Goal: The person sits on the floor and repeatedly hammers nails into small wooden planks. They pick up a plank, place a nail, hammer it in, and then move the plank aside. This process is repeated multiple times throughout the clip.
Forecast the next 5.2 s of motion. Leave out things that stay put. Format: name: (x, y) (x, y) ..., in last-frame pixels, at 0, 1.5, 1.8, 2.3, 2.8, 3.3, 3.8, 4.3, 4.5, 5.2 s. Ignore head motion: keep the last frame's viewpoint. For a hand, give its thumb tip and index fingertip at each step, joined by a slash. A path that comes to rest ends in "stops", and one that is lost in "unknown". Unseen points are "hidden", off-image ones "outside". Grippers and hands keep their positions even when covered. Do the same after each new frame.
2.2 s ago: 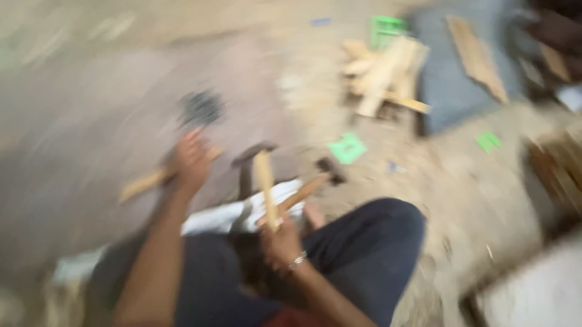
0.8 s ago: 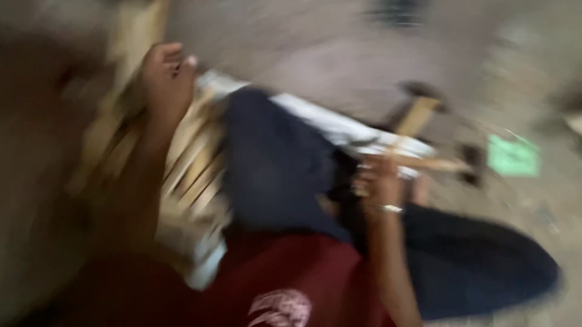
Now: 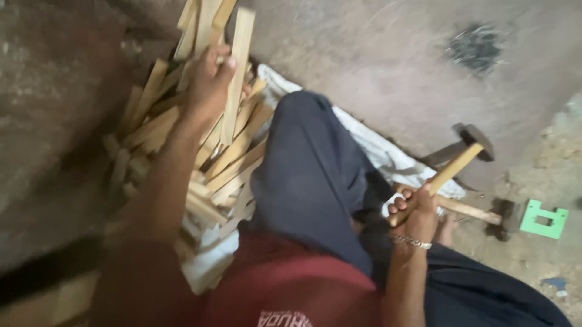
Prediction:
hammer with light wooden handle: (450, 173) (454, 167) (433, 152) (441, 164) (472, 138) (516, 140) (468, 153) (462, 179) (458, 177) (471, 167)
pale wooden plank: (236, 77) (390, 91) (378, 83) (380, 85) (383, 78) (384, 76) (387, 77) (485, 78) (416, 89) (419, 90)
left hand: (234, 63)/(237, 61) (424, 65)/(427, 58) (420, 98)/(430, 90) (432, 98)/(435, 93) (430, 101)/(443, 73) (420, 99)/(441, 61) (419, 101)/(430, 86) (450, 49)/(447, 25) (378, 67)/(365, 55) (430, 48)/(426, 46)
right hand: (427, 188)/(422, 185) (411, 185)/(440, 180) (399, 181)/(425, 170) (414, 184)/(419, 173) (426, 180)/(463, 168) (438, 186)/(476, 177) (419, 190)/(455, 180) (428, 199)/(460, 191) (424, 195)/(459, 187) (425, 190)/(462, 184)

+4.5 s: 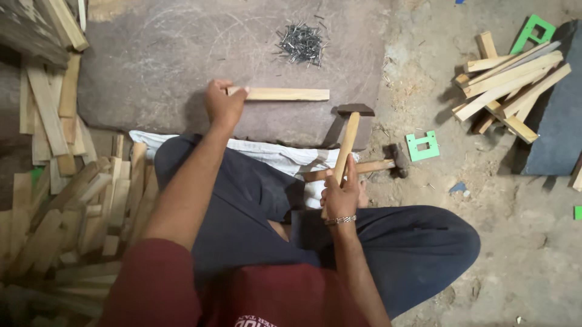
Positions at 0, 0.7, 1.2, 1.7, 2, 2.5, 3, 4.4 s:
hammer with light wooden handle: (346, 148) (351, 136) (334, 136) (332, 145) (333, 143) (334, 142) (328, 115) (339, 155)
pale wooden plank: (277, 94) (274, 94) (274, 94) (259, 99) (258, 97) (257, 95) (251, 97) (289, 73)
left hand: (248, 86)/(233, 80) (282, 58)/(279, 57) (281, 53)/(281, 47) (303, 94)/(303, 91) (300, 93)/(301, 90) (302, 93)/(304, 89) (301, 99)/(298, 74) (294, 79)/(294, 75)
right hand: (329, 174)/(352, 155) (328, 169)/(352, 152) (318, 171)/(338, 150) (316, 176)/(338, 153) (316, 172)/(339, 151) (317, 172)/(341, 151) (313, 160)/(331, 138) (326, 177)/(342, 161)

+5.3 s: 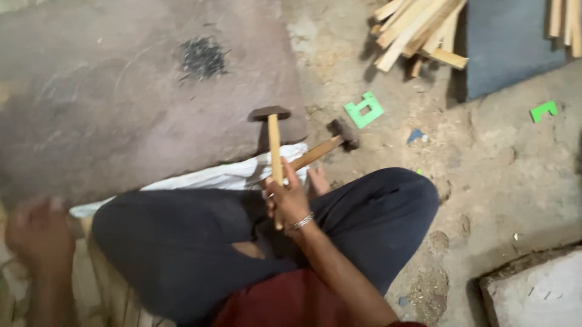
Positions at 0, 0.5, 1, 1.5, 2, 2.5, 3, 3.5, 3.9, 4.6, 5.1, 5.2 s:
hammer with light wooden handle: (276, 153) (268, 159) (266, 162) (270, 160) (283, 157) (276, 154) (280, 150) (251, 138) (266, 149) (265, 146) (239, 126) (234, 132)
orange-grained wooden plank: hidden (77, 252) (89, 272) (46, 173) (189, 130) (181, 123) (181, 123) (181, 123) (170, 126) (169, 125) (159, 130) (160, 129)
left hand: (66, 198)/(63, 189) (96, 273)/(92, 271) (87, 274)/(79, 277) (30, 186)/(54, 176) (190, 134)/(192, 124) (186, 103)/(181, 101) (186, 78)/(186, 71) (211, 123)/(208, 116) (210, 109)/(211, 103) (214, 105)/(218, 96) (213, 107)/(193, 80) (215, 110)/(193, 80)
right hand: (269, 185)/(282, 163) (266, 180)/(277, 160) (260, 185)/(273, 160) (265, 188)/(276, 163) (273, 183)/(293, 159) (266, 183)/(286, 157) (267, 183)/(289, 158) (255, 180)/(267, 150) (258, 185)/(275, 155) (257, 183)/(275, 152) (245, 179)/(251, 150) (245, 177)/(249, 148)

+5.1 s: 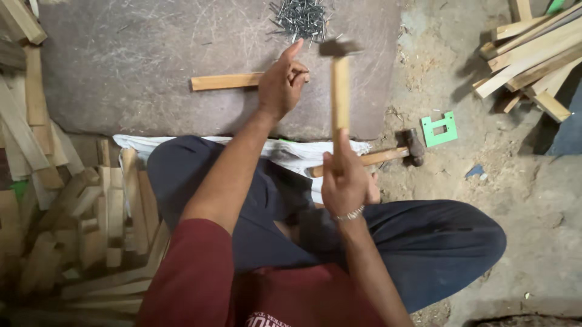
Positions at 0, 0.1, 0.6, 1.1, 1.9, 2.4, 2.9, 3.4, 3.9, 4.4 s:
hammer with light wooden handle: (340, 102) (330, 106) (326, 109) (359, 136) (358, 135) (359, 129) (347, 124) (341, 134) (342, 138) (347, 134)
orange-grained wooden plank: (247, 81) (248, 81) (252, 81) (275, 79) (280, 92) (270, 80) stops
left hand: (304, 73)/(300, 40) (305, 77)/(300, 40) (296, 79)/(296, 40) (323, 78)/(322, 59) (289, 103)/(290, 84) (291, 34)/(287, 32) (289, 29)/(290, 26) (282, 34)/(278, 28) (301, 92)/(303, 86) (319, 64)/(321, 58)
right hand: (326, 157)/(344, 130) (324, 154)/(340, 128) (322, 156)/(334, 130) (342, 165)/(364, 145) (339, 165)/(364, 141) (337, 166)/(363, 142) (329, 161)/(349, 139) (325, 172)/(345, 146) (324, 168)/(346, 143) (329, 166)/(352, 141)

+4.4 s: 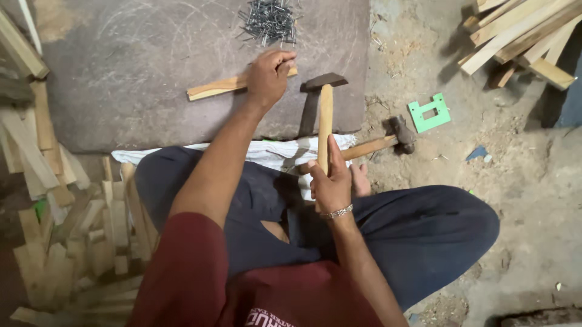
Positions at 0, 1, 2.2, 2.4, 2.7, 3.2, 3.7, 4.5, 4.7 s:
hammer with light wooden handle: (325, 129) (305, 99) (338, 142) (339, 133) (329, 148) (333, 126) (312, 133) (315, 146) (320, 138)
orange-grained wooden plank: (242, 83) (237, 85) (259, 75) (298, 49) (554, 46) stops
tan wooden plank: hidden hidden hidden hidden hidden hidden hidden (144, 247) (106, 225)
left hand: (290, 62)/(291, 56) (292, 72)/(280, 35) (261, 79)/(260, 74) (312, 54)/(308, 45) outside (96, 181)/(90, 184) (157, 226)/(149, 226) (163, 253)/(150, 241) (118, 240)/(115, 236)
right hand: (309, 163)/(331, 134) (305, 147)/(313, 119) (323, 164)/(342, 142) (324, 160)/(343, 137) (317, 167)/(336, 145) (328, 153)/(326, 151) (305, 152)/(322, 130) (309, 168)/(323, 144) (310, 164)/(329, 143)

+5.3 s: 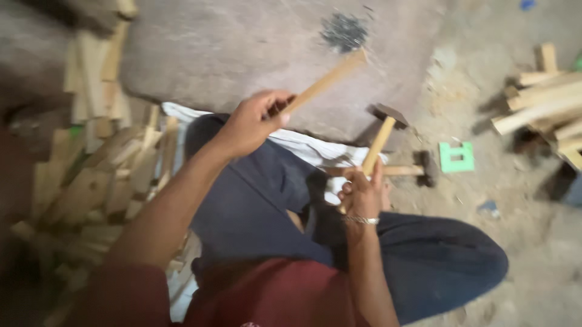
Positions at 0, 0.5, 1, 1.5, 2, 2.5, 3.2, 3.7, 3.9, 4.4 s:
hammer with light wooden handle: (376, 150) (372, 145) (370, 145) (374, 147) (369, 135) (362, 133) (364, 117) (371, 100) (390, 98) (366, 145)
tan wooden plank: (316, 89) (299, 83) (298, 82) (298, 82) (298, 82) (292, 81) (288, 79) (287, 76) (289, 80) (289, 82)
left hand: (286, 118)/(294, 103) (299, 89)/(299, 71) (333, 114)/(331, 112) (339, 50)/(337, 47) (332, 54)/(332, 56) (342, 80)/(342, 76) (340, 84)/(341, 75) (336, 83)/(334, 53) (330, 83)/(329, 52) (334, 89)/(335, 75)
right hand: (358, 172)/(378, 158) (354, 164)/(375, 151) (352, 164)/(375, 152) (352, 168)/(376, 156) (343, 164)/(372, 146) (339, 160)/(365, 143) (343, 156)/(366, 136) (348, 148)/(370, 127) (350, 146)/(372, 127) (345, 172)/(370, 152)

